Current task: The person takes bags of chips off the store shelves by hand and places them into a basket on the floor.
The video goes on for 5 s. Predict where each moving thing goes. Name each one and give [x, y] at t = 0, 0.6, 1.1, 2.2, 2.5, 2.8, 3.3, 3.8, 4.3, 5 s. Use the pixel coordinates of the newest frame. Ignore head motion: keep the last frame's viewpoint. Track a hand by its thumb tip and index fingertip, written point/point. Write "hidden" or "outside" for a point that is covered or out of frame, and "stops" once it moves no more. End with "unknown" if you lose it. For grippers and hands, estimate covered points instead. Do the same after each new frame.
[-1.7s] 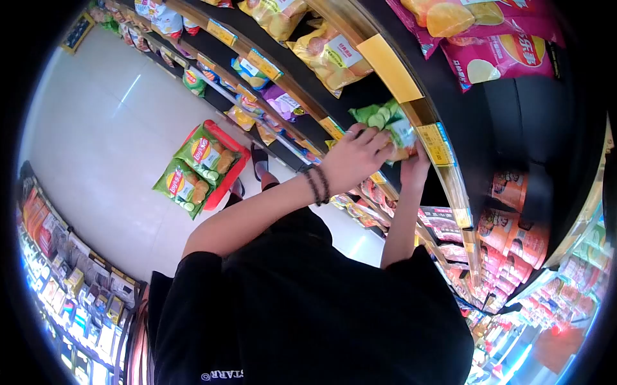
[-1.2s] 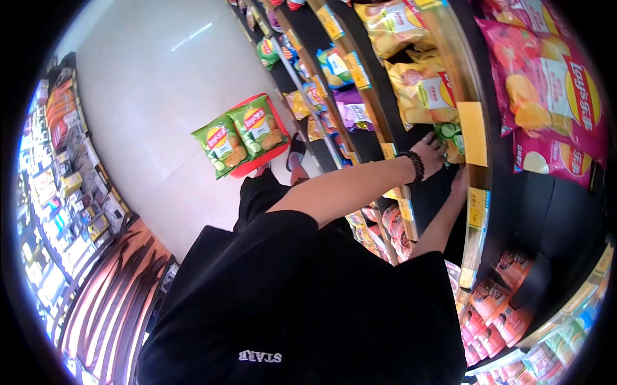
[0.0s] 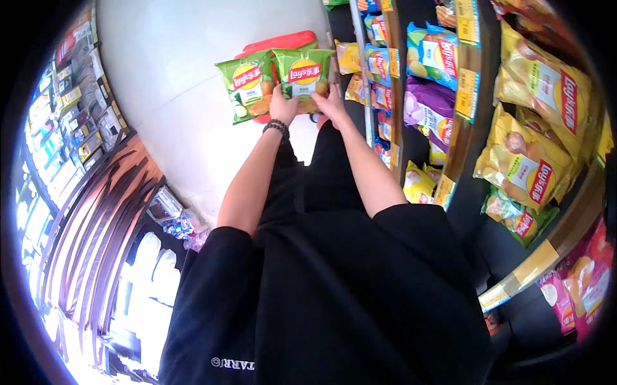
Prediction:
green Lay's cucumber chip bag: [304, 77] [357, 117] [459, 260] [496, 226] [496, 226] [496, 226] [496, 226] [496, 226] [496, 226] hidden
green Lay's cucumber chip bag: [248, 87] [248, 87] [248, 87] [248, 87] [248, 87] [253, 82] [249, 90] [266, 104] [406, 166] [480, 230]
left hand: [297, 96]/[280, 85] [315, 117]/[315, 105] [419, 246]/[442, 243] [425, 209]/[446, 200] [288, 115]/[288, 102] [253, 103]/[232, 97] [241, 115]/[236, 108] [246, 134]/[246, 126] [344, 153]/[360, 139] [455, 220]/[483, 216]
right hand: [310, 93]/[323, 83] [361, 127]/[368, 99] [441, 251]/[456, 237] [491, 255]/[491, 249] [466, 223]/[461, 216] [289, 138]/[288, 135] [277, 110]/[284, 101] [284, 129]/[291, 120] [388, 215]/[426, 188] [468, 234]/[479, 237]

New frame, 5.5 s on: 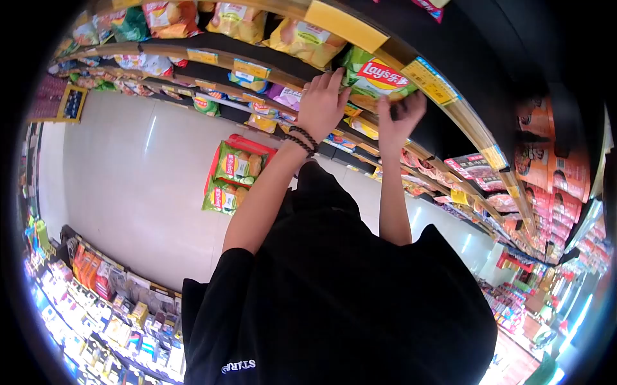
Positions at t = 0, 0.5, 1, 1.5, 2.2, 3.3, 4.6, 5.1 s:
green Lay's cucumber chip bag: [375, 79] [363, 77] stops
green Lay's cucumber chip bag: [238, 165] [238, 165] [238, 165] [234, 168] [244, 162] [263, 171] hidden hidden
left hand: [345, 91]/[340, 71] [298, 143]/[299, 135] [233, 212]/[233, 209] [240, 183]/[234, 182] [249, 171]/[251, 174] [257, 181]/[235, 160] [425, 115]/[421, 104] [394, 154]/[404, 143]
right hand: [388, 97]/[411, 92] [349, 71]/[354, 62] [259, 135]/[256, 132] [249, 165]/[248, 151] [247, 165]/[250, 155] [264, 165]/[270, 138] [447, 110]/[447, 109] [470, 97]/[467, 96]

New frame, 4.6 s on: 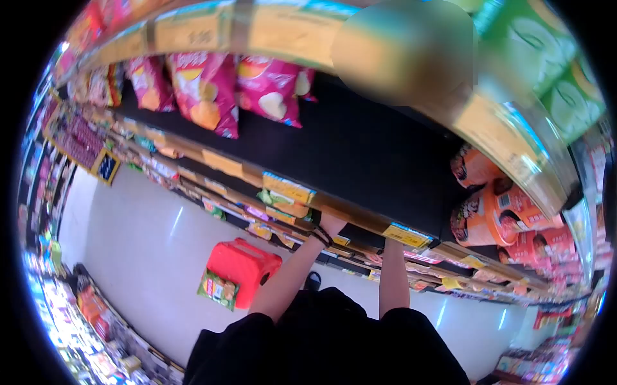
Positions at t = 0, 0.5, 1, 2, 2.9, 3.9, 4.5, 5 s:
green Lay's cucumber chip bag: [219, 289] [219, 289] [219, 289] [217, 289] [211, 287] [296, 249] [348, 222] hidden
left hand: [352, 211]/[349, 201] [308, 252]/[312, 241] [248, 275]/[249, 268] [227, 307]/[224, 307] [210, 295]/[208, 296] [283, 279]/[281, 254] [335, 223]/[331, 205] [313, 289]/[318, 283]
right hand: [382, 199]/[385, 198] [407, 177]/[406, 178] [409, 169]/[407, 171] [236, 287]/[239, 285] [214, 286]/[215, 278] [302, 268]/[313, 238] [365, 217]/[372, 208] [360, 223]/[367, 217]

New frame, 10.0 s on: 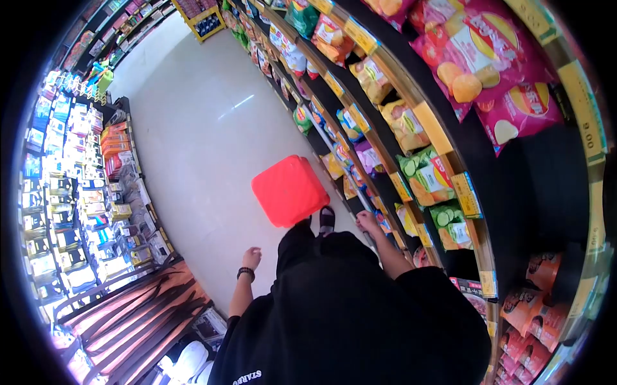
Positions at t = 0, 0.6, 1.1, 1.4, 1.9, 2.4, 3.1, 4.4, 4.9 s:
left hand: [258, 252]/[260, 248] [264, 236]/[266, 233] [232, 195]/[235, 197] [224, 151]/[227, 150] [244, 163]/[247, 165] [232, 126]/[236, 127] [238, 221]/[242, 219] [250, 209]/[252, 209] [259, 252]/[258, 238]
right hand: [356, 215]/[355, 216] [351, 209]/[351, 211] [313, 158]/[315, 164] [300, 147]/[300, 148] [317, 164]/[318, 165] [315, 162]/[319, 161] [321, 211]/[324, 209] [283, 203]/[284, 203] [278, 242]/[292, 239]

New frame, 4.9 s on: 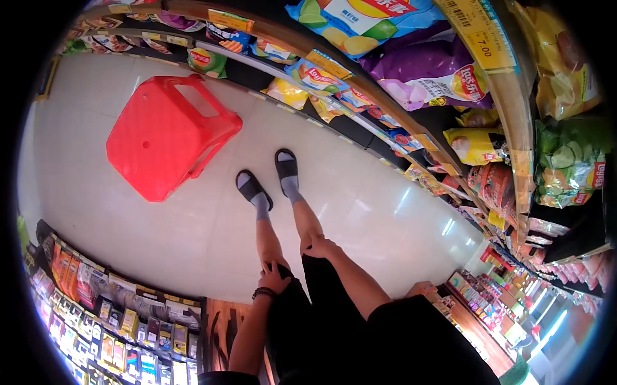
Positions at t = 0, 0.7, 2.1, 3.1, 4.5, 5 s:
blue Lay's lime chip bag: [364, 15] [364, 15] [364, 15] [323, 75] [136, 158] [131, 158]
left hand: [290, 280]/[272, 261] [303, 265]/[274, 235] [337, 86]/[330, 61] [279, 129]/[263, 113] [132, 184]/[138, 179] [198, 102]/[181, 82]
right hand: [300, 252]/[308, 230] [317, 245]/[321, 234] [338, 141]/[341, 124] [336, 126]/[343, 102] [199, 152]/[200, 146] [361, 36]/[381, 28]

